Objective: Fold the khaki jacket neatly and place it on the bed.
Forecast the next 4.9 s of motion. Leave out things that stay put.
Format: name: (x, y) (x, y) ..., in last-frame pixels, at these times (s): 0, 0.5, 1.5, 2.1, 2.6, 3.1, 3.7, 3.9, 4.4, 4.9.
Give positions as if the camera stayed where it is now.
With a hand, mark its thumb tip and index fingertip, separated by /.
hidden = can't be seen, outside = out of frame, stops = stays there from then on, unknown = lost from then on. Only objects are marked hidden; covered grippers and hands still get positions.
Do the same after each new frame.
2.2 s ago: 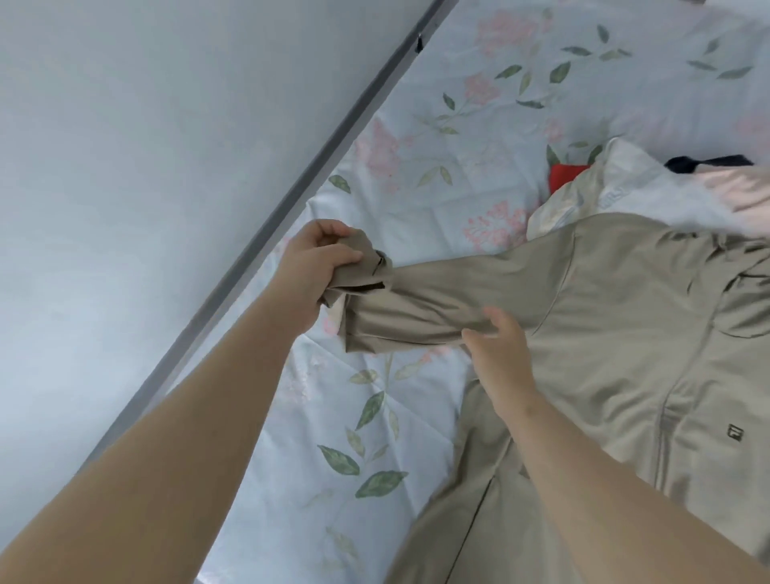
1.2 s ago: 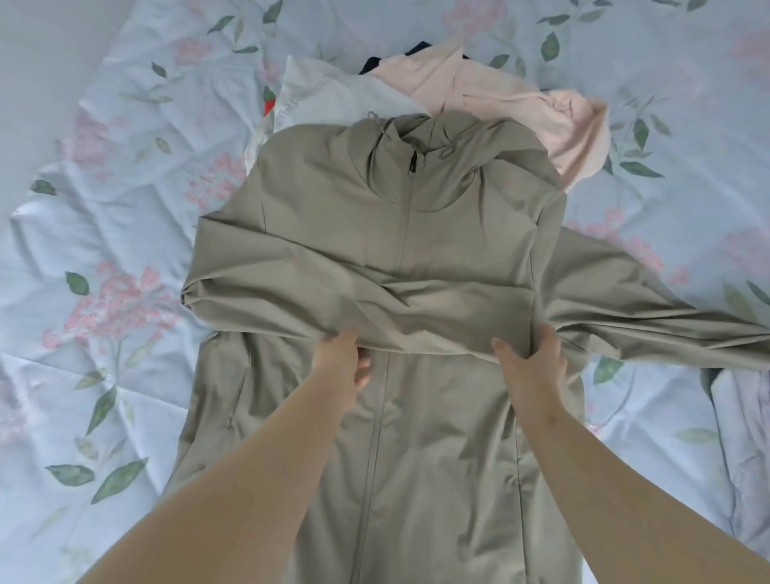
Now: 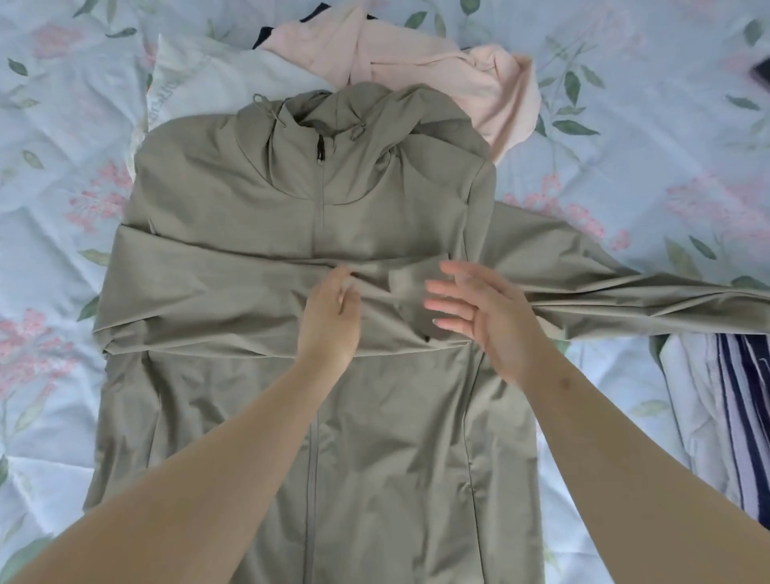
khaki hooded jacket: (319, 349) (320, 345) (322, 351) (326, 351) (318, 357) (313, 367) (294, 373) (293, 370) (305, 368) (302, 335)
left hand: (351, 284)/(346, 262) (453, 330)/(442, 287) (393, 280)/(388, 269) (408, 277)/(416, 264) (369, 306)/(366, 282) (195, 293)/(196, 289) outside outside (209, 297)/(215, 284) (182, 284)/(173, 246)
right hand: (454, 276)/(445, 265) (638, 301)/(648, 323) (560, 274)/(564, 246) (515, 323)/(512, 318) (528, 280)/(534, 279) (356, 346)/(342, 340) (323, 333)/(341, 287) (347, 329)/(380, 293) (311, 331)/(334, 288) (335, 217)/(345, 186)

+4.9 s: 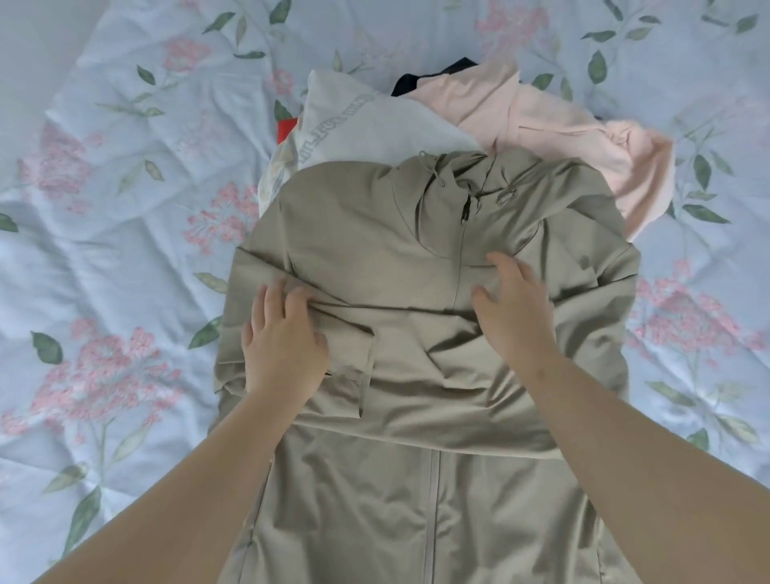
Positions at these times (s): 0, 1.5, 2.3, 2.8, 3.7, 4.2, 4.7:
khaki hooded jacket: (433, 403) (443, 415) (445, 412) (440, 436) (440, 439) (438, 431) (433, 432)
left hand: (310, 328)/(303, 286) (422, 234)/(424, 248) (440, 212)/(428, 215) (367, 327)/(366, 336) (394, 322)/(379, 305) (395, 247)/(390, 258) (392, 333)/(363, 324)
right hand: (480, 283)/(489, 250) (530, 249)/(547, 245) (556, 238)/(564, 259) (559, 372)/(549, 381) (519, 352)/(526, 336) (508, 278)/(519, 282) (515, 346)/(519, 348)

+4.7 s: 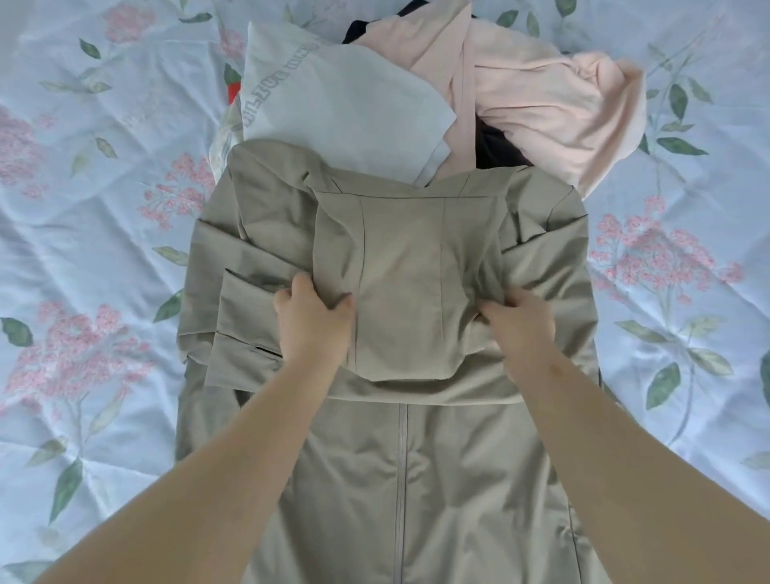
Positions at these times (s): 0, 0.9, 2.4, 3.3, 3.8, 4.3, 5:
khaki hooded jacket: (399, 385) (398, 457) (392, 469) (395, 393) (398, 313) (397, 294) (387, 564)
left hand: (352, 290)/(323, 284) outside outside (255, 377)/(269, 363) (367, 382)/(359, 294) (320, 388)/(339, 353) outside
right hand: (480, 295)/(486, 298) outside outside (584, 426)/(571, 391) (444, 377)/(467, 298) (481, 391)/(460, 365) outside

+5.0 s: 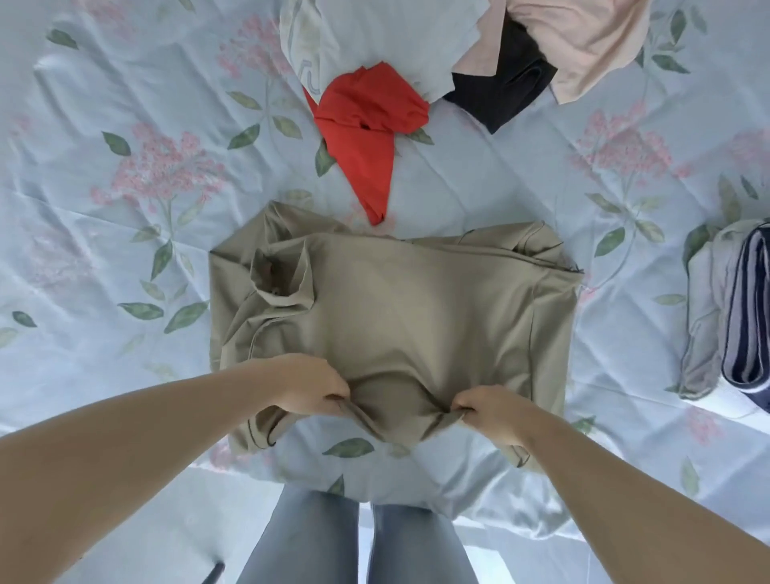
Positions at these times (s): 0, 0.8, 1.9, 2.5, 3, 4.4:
khaki hooded jacket: (395, 325) (380, 334) (400, 316) (394, 322) (399, 331) (383, 389)
left hand: (344, 412)/(340, 406) (183, 227)/(189, 225) (370, 234)/(364, 194) (390, 282)/(389, 219) (393, 279)/(394, 239) (289, 382)/(292, 372)
right hand: (458, 410)/(447, 413) (442, 316)/(440, 314) (502, 237)/(518, 203) (463, 395)/(484, 420) (465, 420)/(440, 425) (431, 493)/(426, 489)

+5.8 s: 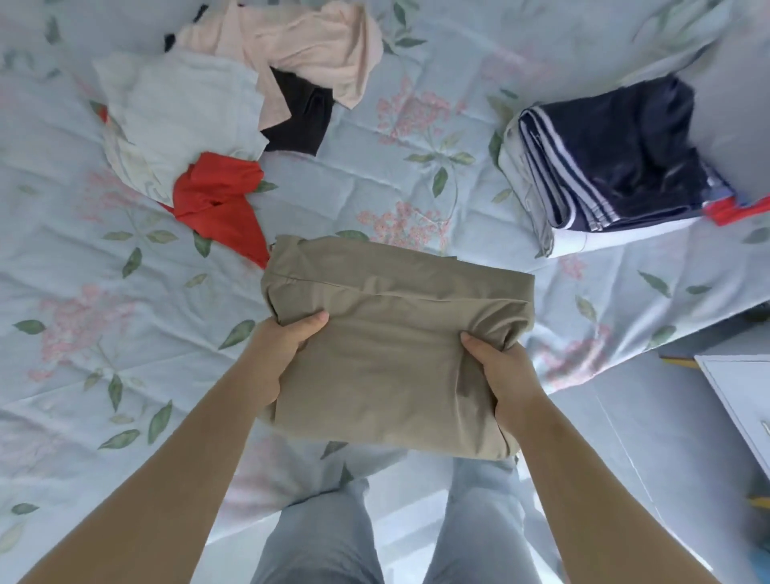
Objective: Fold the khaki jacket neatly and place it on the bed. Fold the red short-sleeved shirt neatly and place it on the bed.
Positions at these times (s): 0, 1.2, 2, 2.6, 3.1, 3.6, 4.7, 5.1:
khaki hooded jacket: (397, 347) (674, 171) (609, 168) (606, 148) stops
left hand: (329, 313)/(323, 312) (680, 101)/(646, 121) (639, 187)/(601, 153) (608, 170)/(589, 125) (539, 105)/outside (502, 115)/outside (201, 270)/(190, 234) (240, 259)/(232, 256)
right hand: (458, 333)/(461, 329) outside (659, 193)/(660, 145) (656, 158)/(654, 99) (613, 98)/outside (577, 109)/outside (272, 254)/(277, 214) (300, 258)/(303, 232)

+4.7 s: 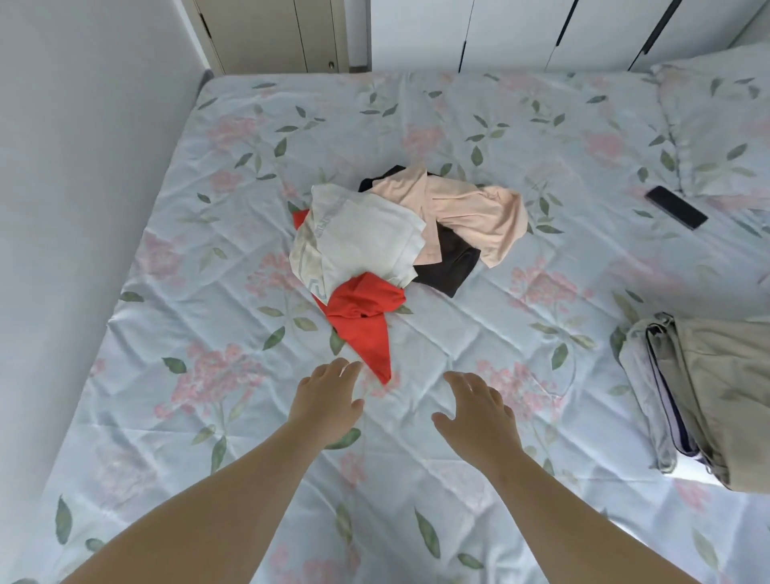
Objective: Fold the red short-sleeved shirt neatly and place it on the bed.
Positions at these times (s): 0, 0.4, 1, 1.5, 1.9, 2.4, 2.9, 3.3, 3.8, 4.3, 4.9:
red short-sleeved shirt: (362, 313) (362, 313) (356, 304) (377, 350) (373, 403) (384, 358) (395, 399) (377, 353) (395, 288) (408, 442) (404, 445)
left hand: (361, 391)/(359, 354) (366, 370)/(356, 361) (347, 325)/(347, 336) (337, 359)/(336, 374) (352, 407)/(359, 446) (212, 312)/(232, 359) (230, 264)/(239, 303) (156, 134)/(166, 173) (52, 55)/(63, 109) (297, 396)/(295, 420) (329, 468)/(322, 485)
right hand: (435, 407)/(443, 368) (428, 395)/(432, 368) (448, 397)/(454, 368) (424, 415)/(425, 348) (376, 428)/(375, 350) (486, 291)/(458, 317) (457, 300)/(475, 315) (579, 209)/(543, 194) (666, 102)/(652, 101) (478, 419)/(480, 435) (463, 491)/(460, 499)

